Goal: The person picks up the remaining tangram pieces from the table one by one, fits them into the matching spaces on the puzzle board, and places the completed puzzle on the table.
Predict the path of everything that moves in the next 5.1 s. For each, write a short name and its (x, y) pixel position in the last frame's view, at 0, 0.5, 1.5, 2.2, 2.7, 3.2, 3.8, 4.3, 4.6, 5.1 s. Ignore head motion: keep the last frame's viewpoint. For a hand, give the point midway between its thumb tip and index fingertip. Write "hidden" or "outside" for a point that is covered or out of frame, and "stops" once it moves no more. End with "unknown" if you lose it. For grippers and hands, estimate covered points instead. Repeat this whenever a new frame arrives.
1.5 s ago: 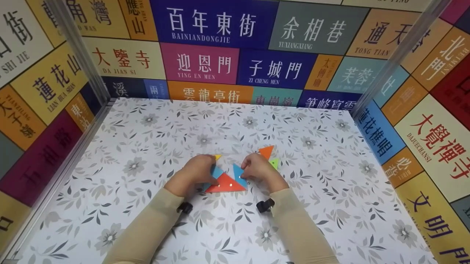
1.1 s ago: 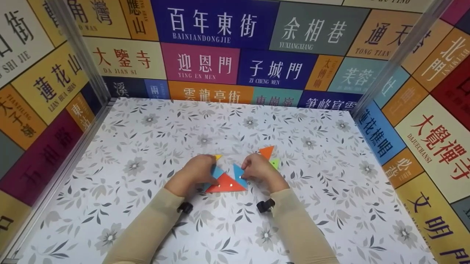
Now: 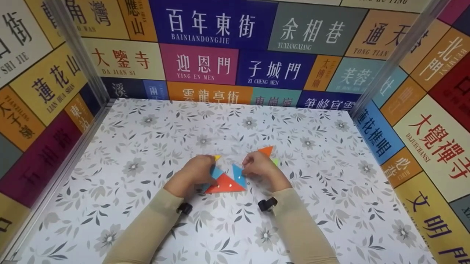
right hand: (248, 166) (252, 158) (257, 152) (258, 154) (258, 156) (258, 156) (258, 162) (258, 162) (258, 162) (257, 157)

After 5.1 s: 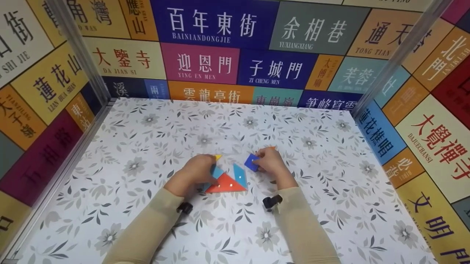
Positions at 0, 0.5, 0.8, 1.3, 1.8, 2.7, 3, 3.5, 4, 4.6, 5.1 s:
dark blue square tangram piece: (252, 163) (252, 161) (253, 158) (254, 156) (248, 151) (234, 152) (234, 152) (230, 156) (228, 159) (225, 162) (223, 162)
right hand: (258, 157) (261, 153) (264, 151) (265, 148) (258, 145) (245, 144) (244, 145) (241, 149) (238, 151) (235, 153) (233, 154)

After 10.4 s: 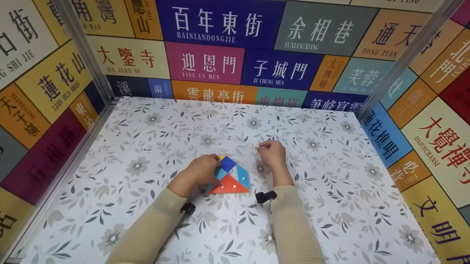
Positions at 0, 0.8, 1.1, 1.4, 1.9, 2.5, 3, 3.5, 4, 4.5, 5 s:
right hand: (263, 144) (280, 147) (282, 151) (282, 154) (283, 157) stops

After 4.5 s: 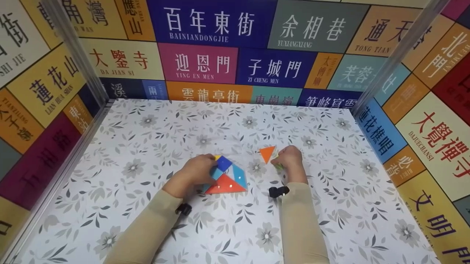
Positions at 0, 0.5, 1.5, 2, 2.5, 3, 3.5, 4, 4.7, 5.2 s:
small lime green triangle tangram piece: (277, 164) (277, 162) (277, 160) (277, 159) (276, 161) (271, 161) (266, 160) (262, 160) (255, 161) (249, 162)
right hand: (280, 156) (280, 156) (281, 157) (281, 156) (282, 154) (279, 153) (274, 153) (269, 153) (262, 154) (257, 155)

